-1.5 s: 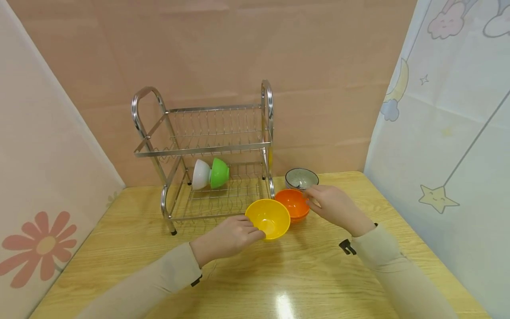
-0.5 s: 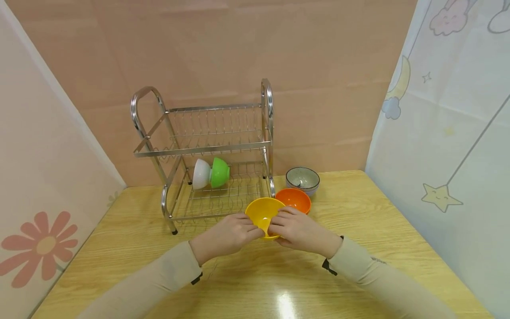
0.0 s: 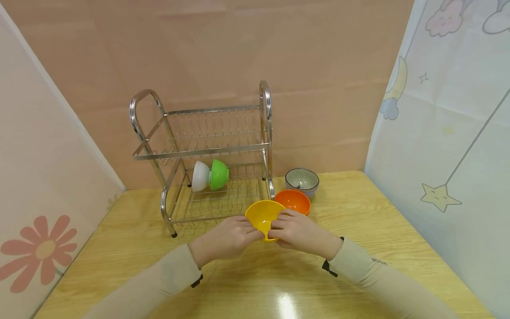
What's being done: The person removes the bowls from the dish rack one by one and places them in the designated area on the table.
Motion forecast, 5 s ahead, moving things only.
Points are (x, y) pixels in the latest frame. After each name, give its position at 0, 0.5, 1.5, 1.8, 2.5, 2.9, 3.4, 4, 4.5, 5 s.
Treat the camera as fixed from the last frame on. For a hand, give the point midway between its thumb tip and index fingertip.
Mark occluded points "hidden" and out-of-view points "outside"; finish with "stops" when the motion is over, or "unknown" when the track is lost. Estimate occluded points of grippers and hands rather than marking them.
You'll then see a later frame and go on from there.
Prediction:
yellow plastic bowl: (265, 219) (265, 221) (279, 211) (316, 171) (339, 171) (340, 177) (339, 180) stops
left hand: (263, 241) (250, 207) (243, 239) stops
right hand: (277, 242) (278, 242) (292, 229) (323, 192) (339, 179) (337, 183) (336, 186) (335, 188) (335, 185) (292, 211)

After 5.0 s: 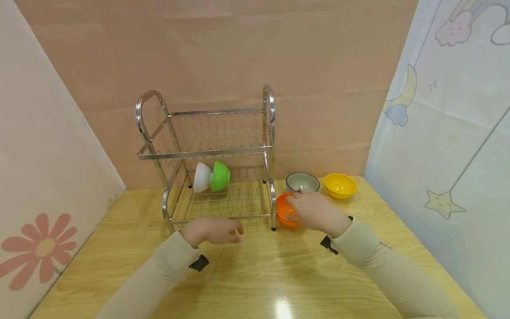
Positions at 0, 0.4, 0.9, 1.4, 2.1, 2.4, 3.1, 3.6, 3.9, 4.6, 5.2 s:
green plastic bowl: (220, 176) (220, 176) (220, 176) (220, 176) (222, 176) (222, 175) (220, 174) (234, 176) (241, 182) (258, 205) (259, 211)
left hand: (246, 242) (244, 246) (246, 240) (232, 183) (213, 170) (215, 174) (218, 172) (233, 175) (239, 186) (250, 224) (251, 231)
right hand: (293, 214) (272, 252) stops

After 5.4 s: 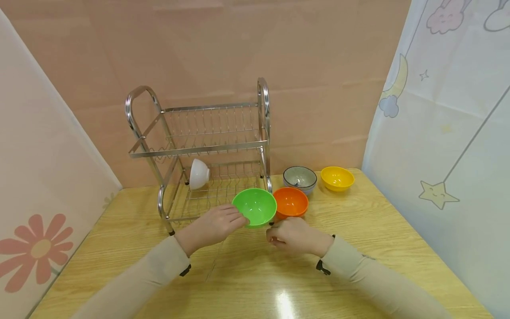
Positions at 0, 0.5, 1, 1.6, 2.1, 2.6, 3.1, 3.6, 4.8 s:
green plastic bowl: (254, 206) (255, 207) (257, 207) (258, 208) (260, 210) (261, 211) (262, 213) (263, 213) (268, 207)
left hand: (248, 228) (248, 228) (251, 226) (254, 227) (255, 229) (256, 231) (256, 232) (241, 203) (236, 241)
right hand: (275, 246) (289, 218) (279, 194) (264, 225) (268, 234) (272, 230) (274, 231) (276, 231) (279, 225)

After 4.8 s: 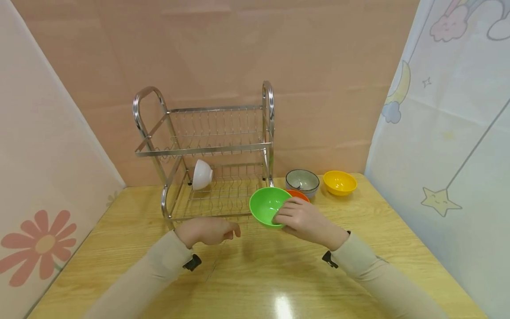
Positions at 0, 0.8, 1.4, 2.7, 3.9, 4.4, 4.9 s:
green plastic bowl: (271, 208) (306, 187) (337, 169) (339, 177) stops
right hand: (281, 227) (311, 208) (337, 186) stops

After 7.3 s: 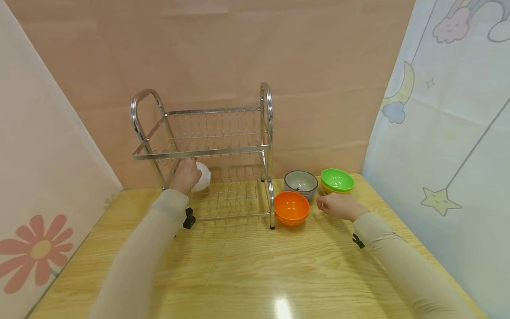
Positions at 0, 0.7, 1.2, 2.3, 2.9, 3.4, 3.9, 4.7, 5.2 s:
white plastic bowl: (202, 176) (201, 177) (199, 177) (225, 184) (251, 196) (265, 208) (266, 216) stops
left hand: (200, 168) (199, 174) (196, 172) (227, 180) (252, 211) (259, 230) (259, 237) stops
right hand: (326, 211) (327, 210) (328, 209) (326, 210) (326, 210) (327, 210) (326, 208) (294, 203) (277, 232)

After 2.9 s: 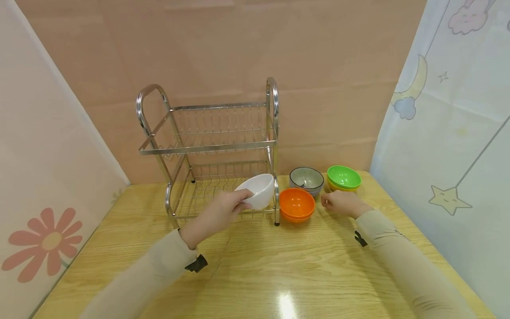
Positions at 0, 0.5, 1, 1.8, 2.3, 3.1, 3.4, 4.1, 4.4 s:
white plastic bowl: (256, 192) (270, 205) (271, 213) stops
left hand: (257, 207) (264, 227) (264, 234) (264, 231) (265, 233) stops
right hand: (332, 207) (333, 208) (332, 205) (300, 200) (282, 229) (280, 236) stops

